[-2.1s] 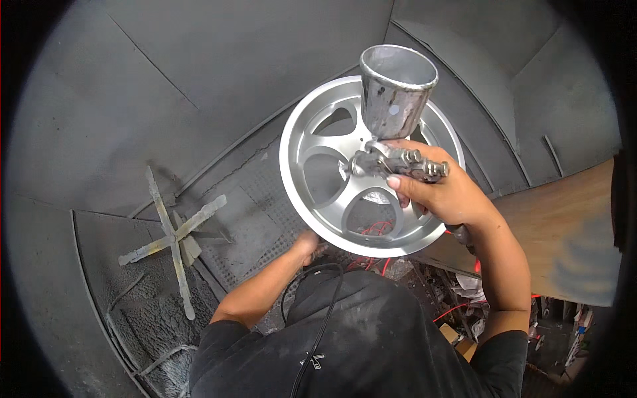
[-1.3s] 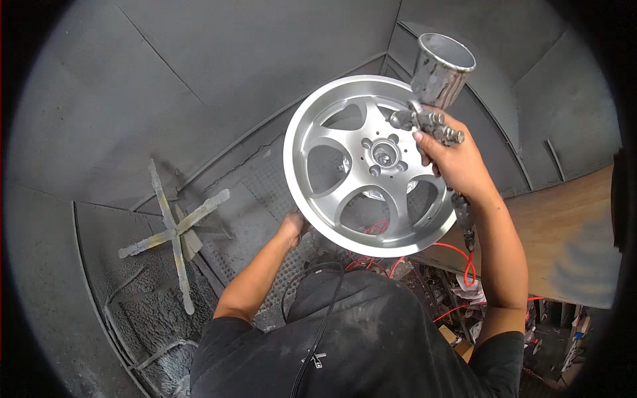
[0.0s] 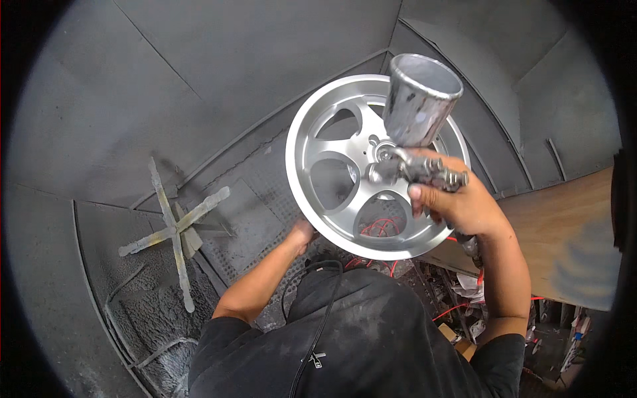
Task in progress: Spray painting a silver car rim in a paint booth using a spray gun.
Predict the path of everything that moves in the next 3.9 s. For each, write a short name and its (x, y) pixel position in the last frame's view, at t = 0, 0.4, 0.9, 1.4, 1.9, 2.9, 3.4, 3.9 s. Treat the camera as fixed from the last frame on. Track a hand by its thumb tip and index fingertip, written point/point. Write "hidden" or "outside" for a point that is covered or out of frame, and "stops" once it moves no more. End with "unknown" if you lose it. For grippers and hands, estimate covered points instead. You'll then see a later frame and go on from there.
metal spray gun with paint cup: (413, 159) (423, 122) (421, 152) (443, 128) (513, 146) (496, 272) (439, 191) (514, 169)
left hand: (317, 217)/(321, 213) (329, 253)/(329, 240) (309, 212)/(312, 208) (323, 247)/(326, 236) (301, 194)/(307, 194) (364, 264)/(368, 261) (347, 250)/(349, 238) (329, 243)/(328, 230)
right hand: (411, 192)/(402, 166) (412, 149)/(407, 126) (415, 183)/(409, 155) (430, 153)/(431, 130) (500, 160)/(501, 140) (489, 300)/(488, 269) (429, 227)/(423, 192) (497, 178)/(505, 155)

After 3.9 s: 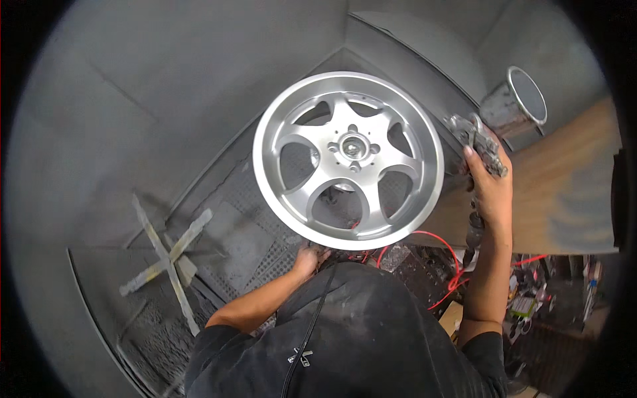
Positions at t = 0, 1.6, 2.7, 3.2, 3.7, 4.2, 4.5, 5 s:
silver car rim: (349, 158) (358, 155) (350, 153) (347, 151) (364, 152) (364, 152) (364, 152) (354, 152)
metal spray gun with paint cup: (484, 136) (485, 267) (498, 250) (502, 256) (490, 257) (493, 260) (502, 250) (445, 242)
left hand: (319, 246)/(316, 234) (265, 196)/(278, 195) (277, 135)/(285, 134) (262, 152)/(272, 151) (359, 268)/(349, 266) (364, 282)/(356, 277) (357, 275)/(348, 270) (343, 239)/(345, 231)
right hand: (468, 148)/(472, 124) (477, 283)/(476, 263) (484, 261)/(492, 242) (491, 263)/(498, 248) (483, 271)/(484, 252) (485, 276)/(487, 254) (495, 267)/(498, 244) (444, 270)/(432, 242)

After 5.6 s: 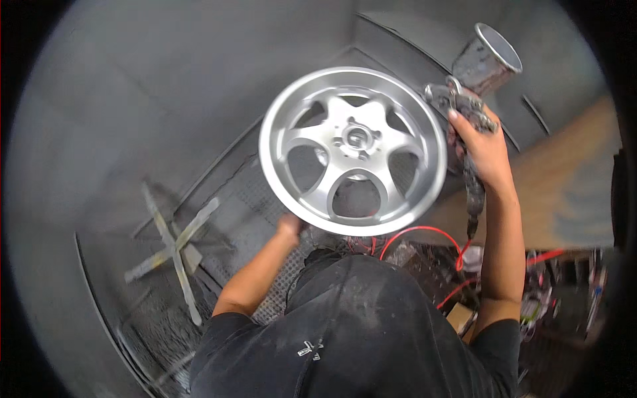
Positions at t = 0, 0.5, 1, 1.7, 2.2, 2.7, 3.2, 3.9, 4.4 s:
metal spray gun with paint cup: (464, 97) (500, 224) (473, 269) (448, 273) (425, 263) (428, 250) (474, 201) (447, 213) (436, 222)
left hand: (297, 210)/(303, 209) (340, 228)/(343, 223) (349, 288)/(357, 281) (353, 275)/(351, 272) (329, 234)/(330, 228) (339, 236)/(342, 229) (295, 215)/(297, 206) (329, 229)/(334, 226) (336, 237)/(344, 234)
right hand: (451, 113)/(448, 95) (489, 233)/(494, 216) (463, 283)/(465, 263) (436, 286)/(440, 268) (411, 275)/(418, 258) (415, 262)/(421, 243) (463, 232)/(465, 193) (439, 251)/(436, 215) (432, 261)/(427, 223)

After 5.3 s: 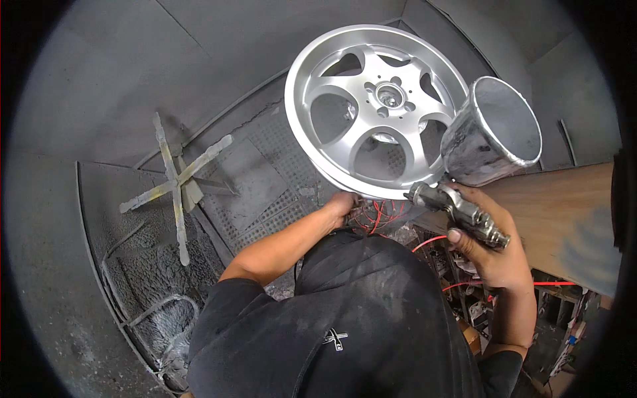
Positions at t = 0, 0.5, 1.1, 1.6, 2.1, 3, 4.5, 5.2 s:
metal spray gun with paint cup: (464, 197) (494, 183) (456, 191) (471, 192) (483, 186) (504, 189) (530, 174) (539, 164)
left hand: (356, 198)/(362, 197) (327, 175)/(334, 173) (359, 202)/(367, 203) (334, 180)/(342, 178) (338, 190)/(346, 190) (349, 197)/(353, 191) (319, 173)/(336, 178) (313, 163)/(325, 165)
right hand: (450, 235)/(451, 192) (474, 216)/(481, 180) (440, 228)/(441, 187) (458, 227)/(459, 188) (470, 219)/(475, 183) (489, 215)/(494, 184) (517, 184)/(520, 168) (525, 175)/(527, 155)

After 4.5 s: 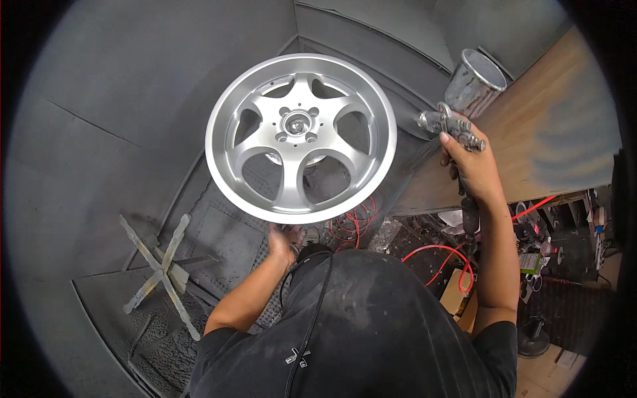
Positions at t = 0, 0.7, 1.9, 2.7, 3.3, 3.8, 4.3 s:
metal spray gun with paint cup: (453, 118) (452, 104) (444, 97) (338, 61) (301, 147) (305, 125) (311, 145)
left hand: (271, 217)/(289, 213) (262, 210)/(275, 205) (251, 200)/(266, 201) (235, 158)/(246, 154) (273, 211)/(283, 210) (243, 204)/(250, 200) (291, 234)/(297, 232)
right hand: (442, 137)/(441, 118) (440, 125)/(437, 103) (433, 118)/(427, 102) (325, 83)/(324, 71) (300, 177)/(294, 152) (298, 153)/(292, 129) (310, 177)/(302, 146)

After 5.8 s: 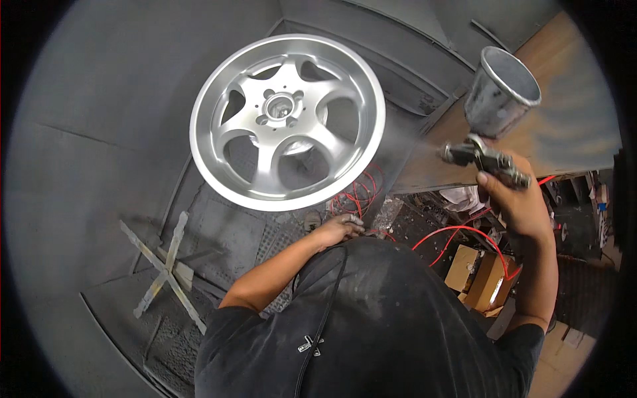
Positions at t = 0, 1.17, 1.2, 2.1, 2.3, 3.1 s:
silver car rim: (286, 119) (271, 123) (272, 122) (283, 120) (285, 122) (293, 118)
metal spray gun with paint cup: (484, 148) (382, 9) (401, 12) (478, 192) (479, 180) (445, 190)
left hand: (352, 229)/(361, 223) (310, 214)/(316, 207) (311, 214)/(317, 208) (226, 176)/(233, 176) (223, 162)/(234, 163) (223, 166)/(234, 158)
right hand: (480, 177)/(476, 150) (375, 34)/(371, 17) (391, 32)/(387, 17) (472, 212)/(468, 186) (471, 196)/(472, 173) (438, 206)/(439, 184)

